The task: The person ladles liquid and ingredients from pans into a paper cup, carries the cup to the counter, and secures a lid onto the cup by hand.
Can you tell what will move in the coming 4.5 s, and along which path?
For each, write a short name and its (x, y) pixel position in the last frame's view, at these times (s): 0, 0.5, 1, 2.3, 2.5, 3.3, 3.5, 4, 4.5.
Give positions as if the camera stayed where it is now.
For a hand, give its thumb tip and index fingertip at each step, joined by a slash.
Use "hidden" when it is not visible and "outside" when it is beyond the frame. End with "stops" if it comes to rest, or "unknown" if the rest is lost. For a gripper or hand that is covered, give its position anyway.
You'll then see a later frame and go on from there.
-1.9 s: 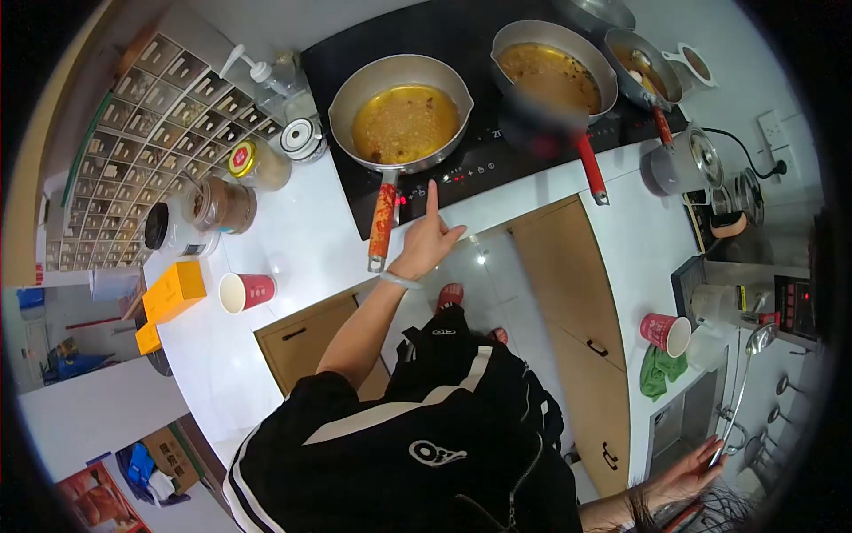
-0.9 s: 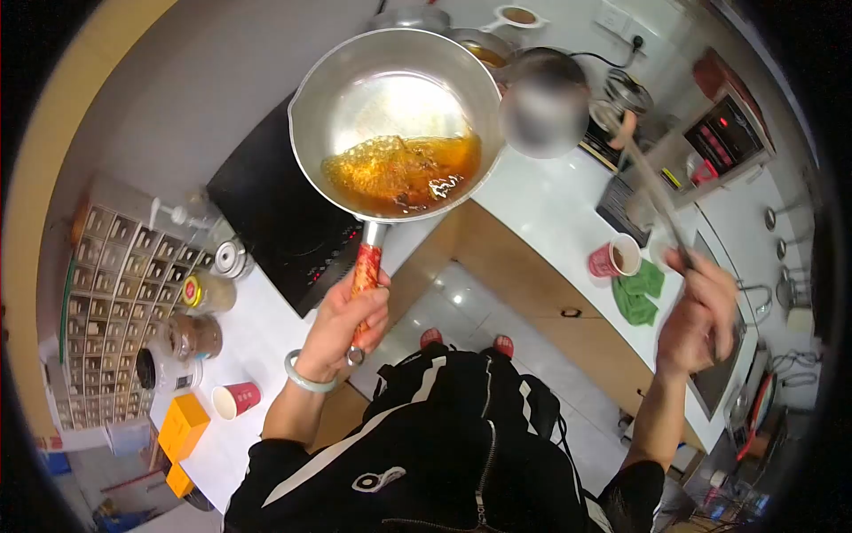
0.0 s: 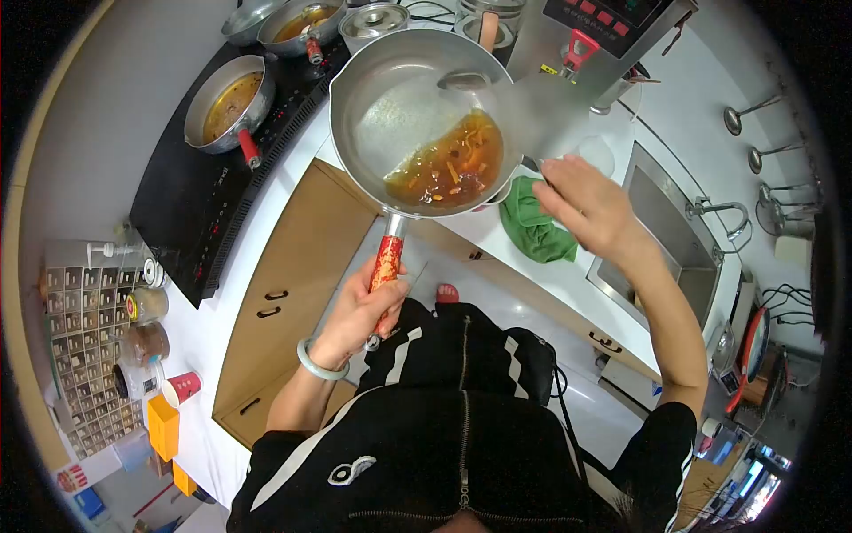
metal saucepan with red-and-gold handle: (425, 123) (407, 135) (396, 136) (395, 137) (400, 141) (390, 136) (391, 136) (397, 132) (400, 135)
long metal ladle: (503, 123) (501, 168) (536, 161) (472, 147) (502, 173) (544, 170) (548, 183) (480, 136) (498, 169)
left hand: (405, 284)/(404, 272) (400, 275)/(400, 267) (396, 268)/(395, 261) (395, 275)/(392, 268) (397, 278)/(395, 270) (393, 264)/(391, 256) (393, 261)/(389, 254) (399, 267)/(394, 259) (401, 270)/(400, 261)
right hand: (548, 208)/(544, 188) (558, 139)/(543, 151) (596, 140)/(580, 149) (504, 211)/(498, 196) (534, 166)/(525, 169) (593, 152)/(578, 159) (580, 200)/(574, 196) (514, 211)/(506, 193) (546, 144)/(531, 156)

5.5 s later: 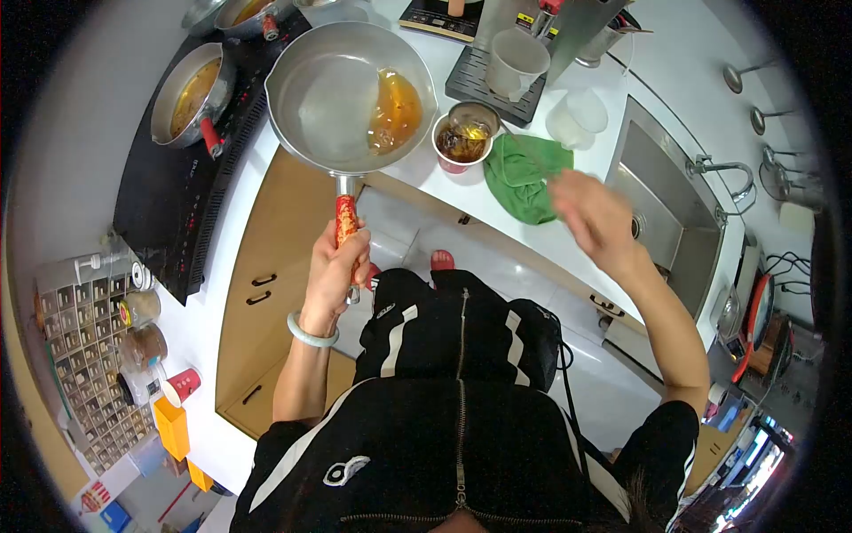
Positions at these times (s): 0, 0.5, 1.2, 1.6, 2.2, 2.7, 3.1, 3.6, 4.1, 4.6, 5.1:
metal saucepan with red-and-gold handle: (351, 99) (351, 93) (357, 101) (354, 100) (351, 94) (356, 96) (349, 94) (350, 92) (353, 89) (364, 86) (367, 85)
long metal ladle: (522, 147) (429, 120) (500, 124) (538, 139) (419, 114) (460, 129) (522, 125) (521, 145) (414, 117) (496, 114) (538, 158)
left hand: (365, 232)/(363, 224) (373, 241)/(369, 230) (373, 239)/(371, 230) (371, 234)/(368, 226) (375, 238)/(370, 228) (378, 234)/(374, 224) (370, 228)/(368, 220) (371, 226)/(367, 219) stops
right hand: (557, 204)/(557, 192) (453, 179)/(449, 164) (557, 99)/(540, 110) (572, 161)/(568, 158) (443, 173)/(431, 161) (511, 100)/(495, 114) (572, 112)/(556, 120) (553, 221)/(550, 208) (428, 169)/(423, 158) (547, 97)/(530, 105) (554, 218)/(558, 201)

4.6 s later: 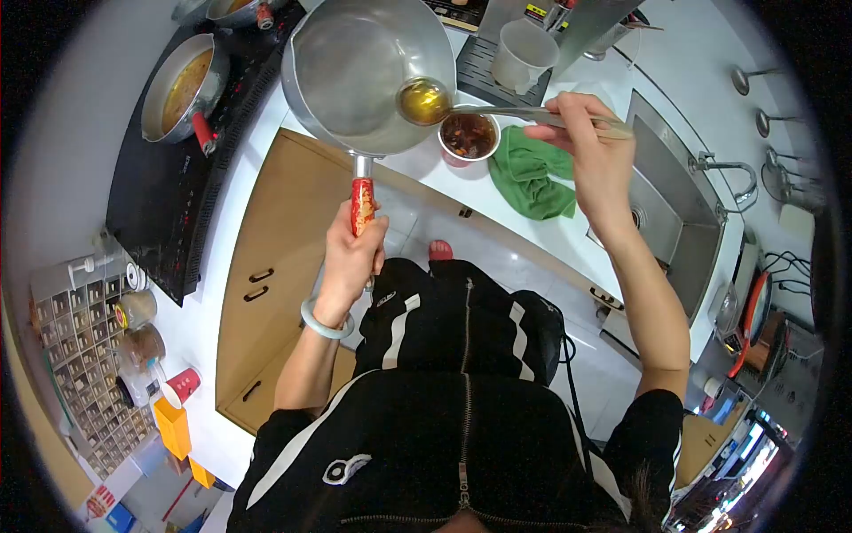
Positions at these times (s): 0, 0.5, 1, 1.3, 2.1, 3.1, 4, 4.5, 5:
metal saucepan with red-and-gold handle: (369, 77) (367, 76) (394, 73) (409, 68) (651, 192) (643, 216) stops
long metal ladle: (513, 112) (556, 161) (591, 189) (609, 207) (702, 290) (656, 187) (656, 187) hidden hidden
red paper cup: (467, 137) (467, 137) (467, 137) (467, 137) (467, 137) (467, 137) (515, 162) (655, 376) (671, 471)
left hand: (385, 219)/(378, 209) (383, 225)/(376, 213) (392, 244)/(375, 223) (392, 248)/(377, 223) (621, 263)/(615, 258) (450, 184)/(414, 108) (495, 193)/(521, 127) (634, 389)/(681, 353) (659, 476)/(678, 468)
right hand: (566, 97)/(547, 103) (568, 221)/(574, 205) (582, 259)/(594, 246) (585, 273)/(601, 265) (714, 324)/(704, 309) (481, 183)/(506, 128) (500, 190)/(543, 150) (635, 386)/(674, 372) (660, 482)/(673, 482)

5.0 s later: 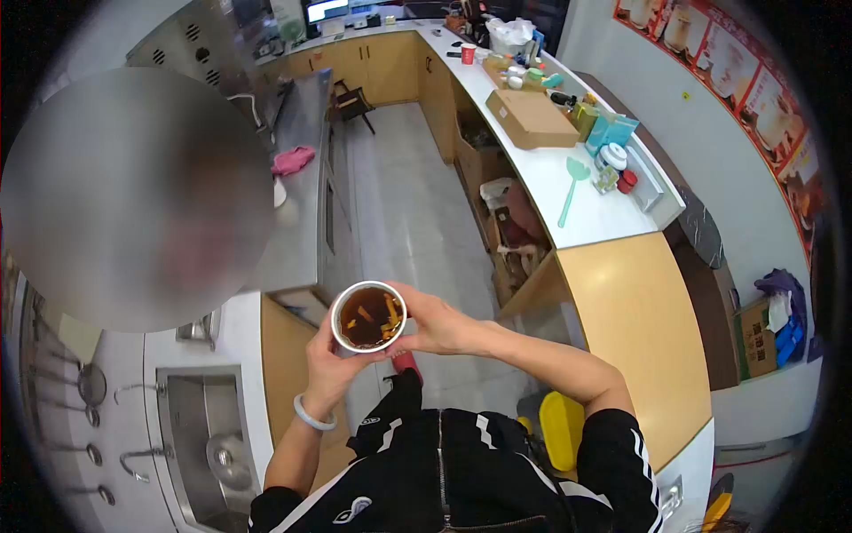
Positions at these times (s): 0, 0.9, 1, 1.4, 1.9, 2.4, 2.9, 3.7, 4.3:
red paper cup: (369, 317) (425, 43) (424, 37) (427, 25) (436, 27) (444, 32) stops
small black case: hidden (457, 45) (457, 45) (457, 45) (457, 45) (457, 45) (457, 45) (455, 45) (496, 98)
left hand: (393, 349)/(358, 294) (423, 52)/(419, 41) (422, 45)/(420, 35) (424, 29)/(427, 23) (431, 28)/(437, 25) (438, 32)/(447, 30) (441, 34)/(452, 32) (432, 41)/(438, 37) (423, 40)/(426, 35)
right hand: (396, 350)/(380, 286) (424, 50)/(430, 38) (423, 44)/(429, 33) (424, 29)/(433, 23) (432, 29)/(443, 25) (439, 35)/(451, 32) (442, 35)/(454, 33) (449, 42)/(458, 47) (492, 92)/(490, 99)

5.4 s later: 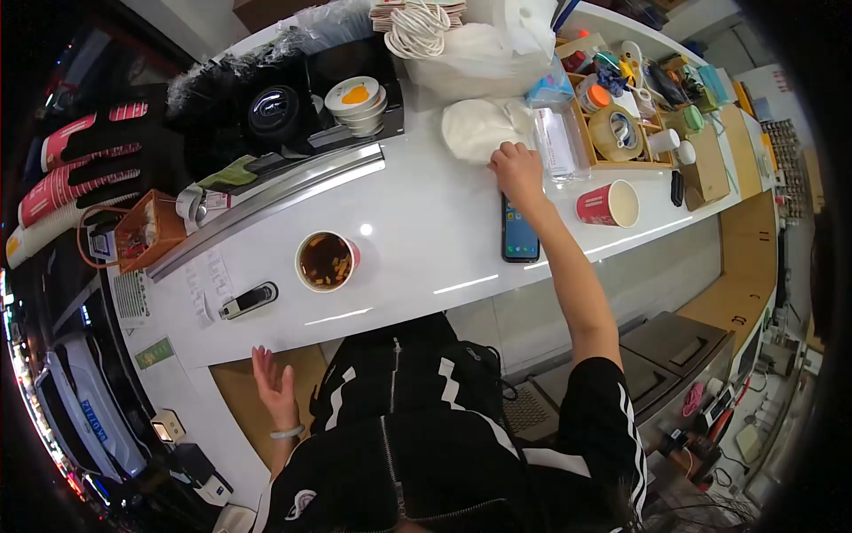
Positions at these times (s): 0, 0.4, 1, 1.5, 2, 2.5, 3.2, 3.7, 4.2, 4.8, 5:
red paper cup: (326, 261) (326, 261) (326, 261) (326, 261) (326, 261) (326, 261) (326, 261) (325, 269) (322, 264) (336, 260) (346, 259)
round translucent sealing paper: (485, 129) (479, 188) (322, 177) (312, 134) (292, 134) (338, 264) (315, 270) (299, 266) (295, 263) hidden hidden
black plastic cup lid: (273, 109) (273, 109) (272, 111) (283, 108) (308, 49) (416, 238) (341, 266) (343, 262) (339, 259) (353, 256) (360, 255)
left hand: (288, 369)/(255, 349) (340, 335)/(284, 264) (290, 176)/(286, 180) (296, 145)/(291, 150) (317, 174)/(312, 171) (313, 270)/(310, 270) (295, 260)/(294, 260) (309, 269)/(300, 256) (310, 271)/(285, 244) (318, 270)/(300, 237) unknown
right hand: (493, 165)/(497, 163) (507, 173)/(517, 176) (271, 128)/(257, 97) (276, 138)/(260, 91) (274, 81)/(268, 14) (382, 282)/(379, 187) (337, 299)/(303, 237) (329, 301)/(301, 238) (317, 292)/(320, 226) (341, 252)/(341, 221) (342, 254)/(344, 220)

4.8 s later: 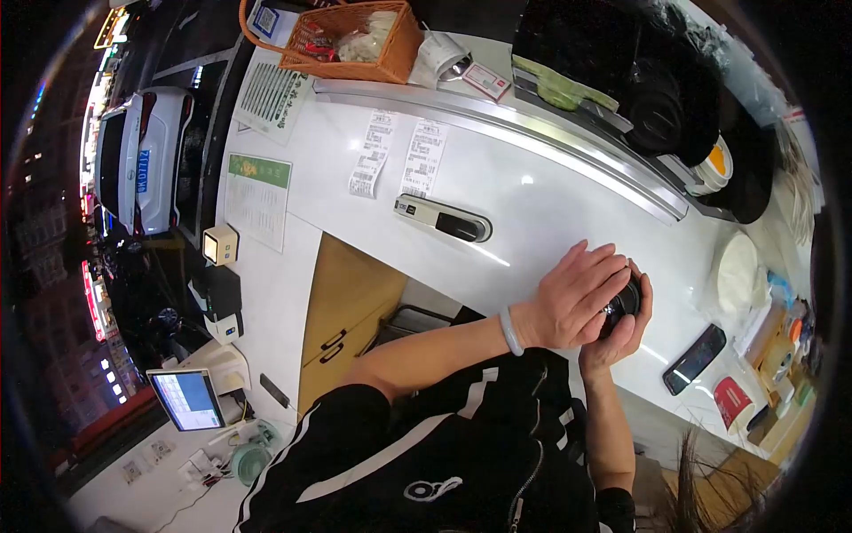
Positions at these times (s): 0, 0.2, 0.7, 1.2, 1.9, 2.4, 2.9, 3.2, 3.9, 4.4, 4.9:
red paper cup: (607, 300) (607, 298) (574, 264) (575, 263) (585, 266) (603, 302) (608, 303) (612, 308) (622, 315) (612, 306) (612, 307)
right hand: (634, 316)/(643, 273) (634, 320)/(643, 273) (641, 272)/(623, 270) (648, 282)/(653, 258) (620, 284)/(626, 262) (594, 335)/(648, 284) (640, 314)/(638, 274) (636, 265)/(621, 259) (751, 340)/(751, 335) (769, 304)/(770, 302) (564, 55)/(561, 43)

